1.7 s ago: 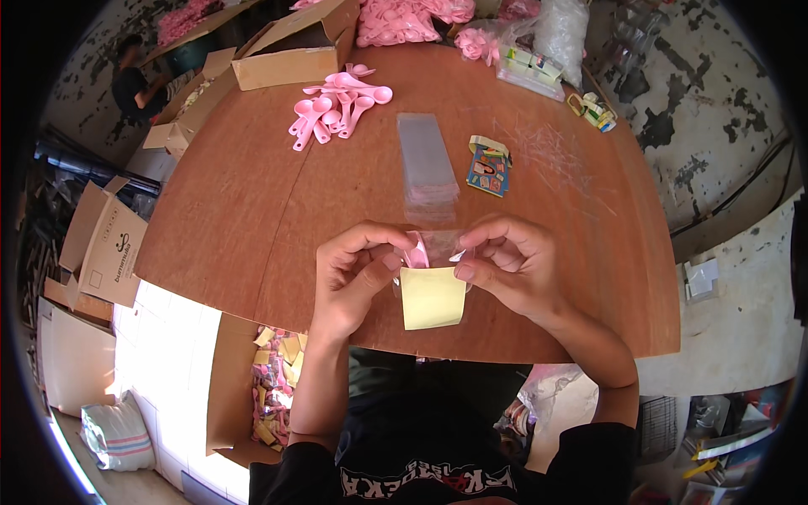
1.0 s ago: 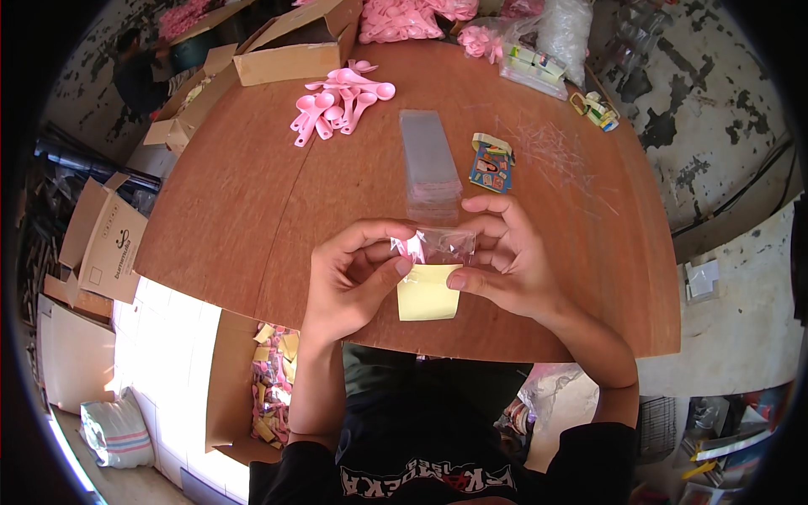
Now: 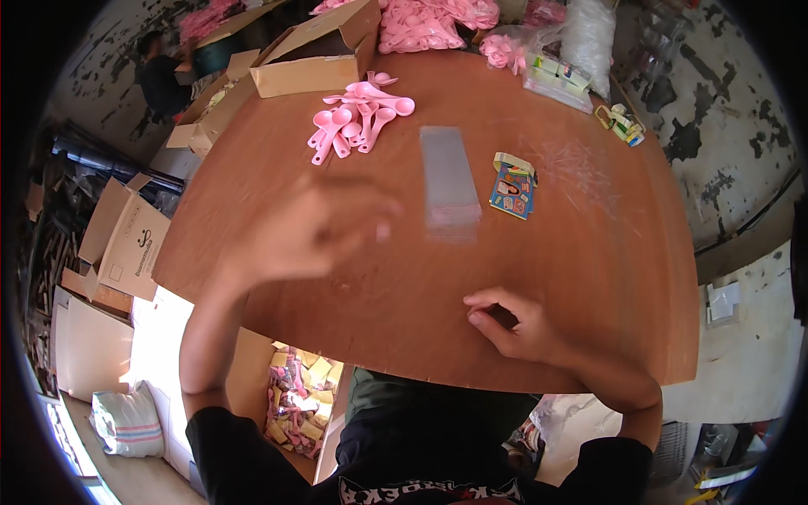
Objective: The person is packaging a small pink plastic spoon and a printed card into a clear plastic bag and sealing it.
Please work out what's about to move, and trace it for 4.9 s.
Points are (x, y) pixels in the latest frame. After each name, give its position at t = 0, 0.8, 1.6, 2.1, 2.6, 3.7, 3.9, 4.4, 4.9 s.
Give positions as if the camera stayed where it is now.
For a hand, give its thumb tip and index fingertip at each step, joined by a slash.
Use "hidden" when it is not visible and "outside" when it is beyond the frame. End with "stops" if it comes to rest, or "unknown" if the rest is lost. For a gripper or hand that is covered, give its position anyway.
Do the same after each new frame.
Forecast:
pile of pink plastic spoons: (357, 116) (341, 131) (331, 191) (341, 190) (353, 189) (353, 189) (353, 189) (353, 189) (330, 180)
pink plastic spoon: hidden hidden (409, 206) (403, 236) stops
left hand: (375, 244)/(392, 220) (390, 100)/(374, 91) (390, 172)/(372, 144) (315, 188)/(297, 157) (318, 309)/(319, 261) (379, 466)/(392, 447) (416, 215)/(422, 203) (421, 187)/(424, 170) (408, 189)/(409, 183)
right hand: (473, 318)/(467, 301) (468, 323)/(464, 312) (471, 317)/(467, 309) (469, 317)/(465, 312) (472, 316)/(468, 311) (457, 210)/(465, 203) (456, 209)/(465, 208) (464, 205)/(464, 198) (459, 211)/(459, 199)

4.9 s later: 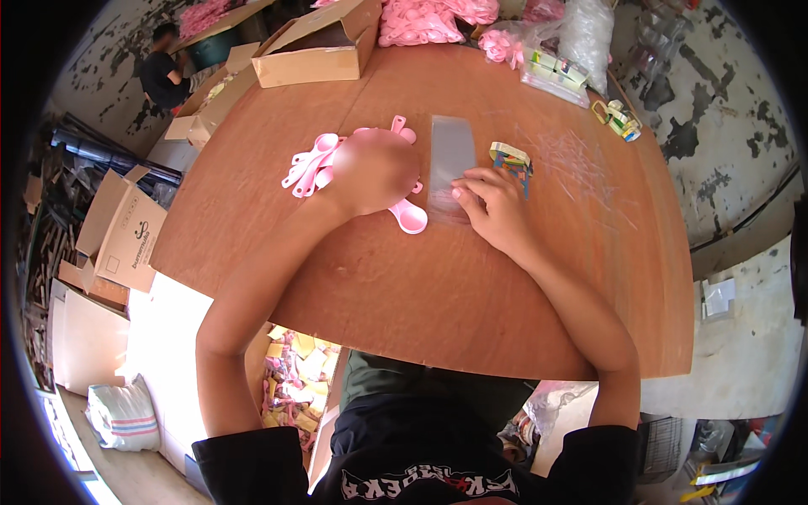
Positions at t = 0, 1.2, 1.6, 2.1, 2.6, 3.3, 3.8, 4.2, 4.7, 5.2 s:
clear plastic bag: (451, 167) (450, 178) (429, 190) (433, 208) (428, 234) (433, 238) (453, 227) (433, 224) (441, 237) (363, 153)
printed card with yellow back: (514, 168) (514, 168) (514, 168) (505, 184) (473, 153) (467, 187) (453, 205) (416, 233) (412, 266) (335, 205)
left hand: (408, 175)/(410, 169) (446, 179)/(463, 148) (410, 183)/(420, 170) (434, 184)/(440, 178) (440, 203)/(445, 192) (449, 209)/(451, 181) (458, 227)/(465, 199) (456, 214)/(461, 184) (467, 225)/(474, 189) (388, 158)/(386, 124)
right hand: (457, 197)/(458, 187) (482, 181)/(485, 179) (510, 199)/(512, 188) (535, 186)/(536, 181) (538, 152)/(535, 145) (517, 167)/(514, 161) (506, 182)/(505, 176) (471, 222)/(466, 206) (473, 245)/(461, 228) (460, 184)/(450, 166)

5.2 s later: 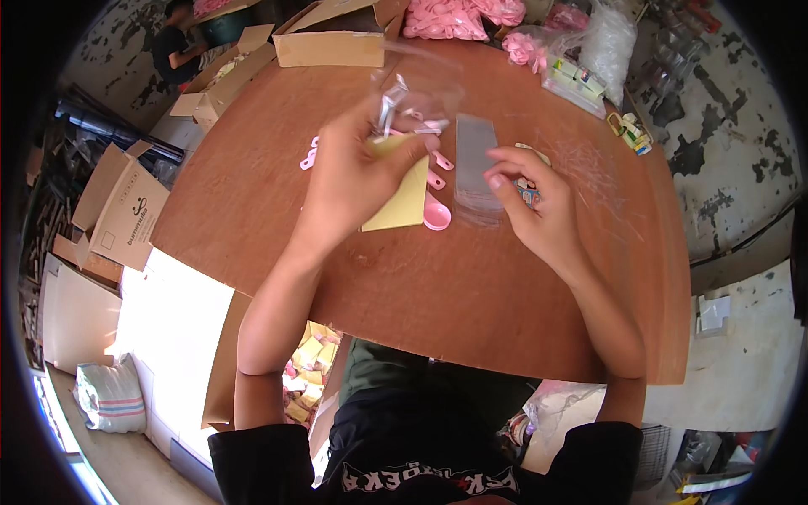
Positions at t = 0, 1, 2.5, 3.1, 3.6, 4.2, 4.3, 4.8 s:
pink plastic spoon: (431, 208) (571, 133) (553, 165) (530, 179) (491, 223) (492, 262) (497, 263) (499, 221)
clear plastic bag: (407, 139) (457, 209) (476, 224) (474, 230) (478, 233) (497, 238) (505, 241) (482, 217)
printed card with yellow back: (399, 187) (440, 245) (463, 253) (466, 257) (469, 257) (476, 251) (477, 250) (483, 245)
left hand: (435, 147)/(435, 112) (480, 217)/(484, 180) (491, 248)/(508, 189) (500, 227)/(507, 206) (493, 197)/(509, 193) (484, 252)/(490, 245) (492, 254)/(502, 244) (490, 171)/(518, 156)
right hand: (496, 182)/(487, 163) (586, 120)/(579, 122) (585, 131)/(555, 137) (550, 150)/(536, 146) (515, 195)/(524, 183) (522, 225)/(521, 221) (529, 225)/(528, 222) (626, 174)/(621, 169)

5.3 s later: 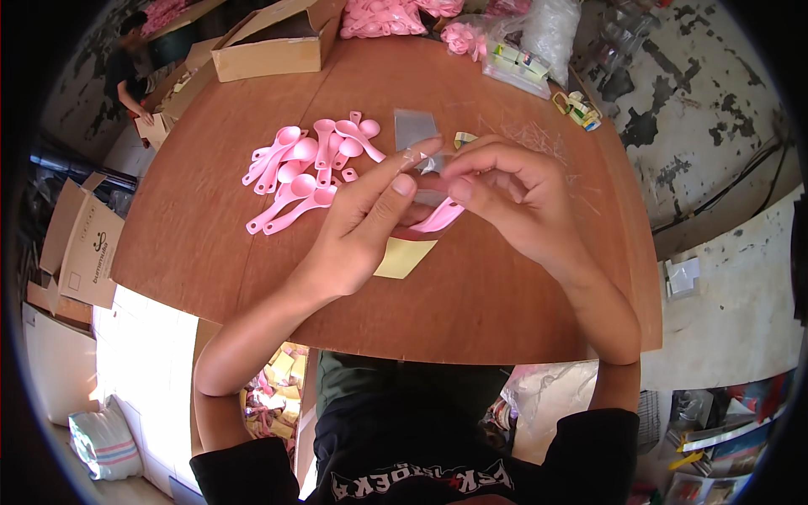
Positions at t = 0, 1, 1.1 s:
pink plastic spoon: (433, 221) (443, 197) (446, 199)
clear plastic bag: (419, 212) (430, 188) (431, 192)
printed card with yellow back: (403, 255) (426, 229) (427, 234)
left hand: (413, 177)/(432, 142) (431, 212)/(423, 159) (428, 207)/(423, 162)
right hand: (459, 189)/(454, 173) (462, 172)/(449, 167) (463, 175)/(451, 171)

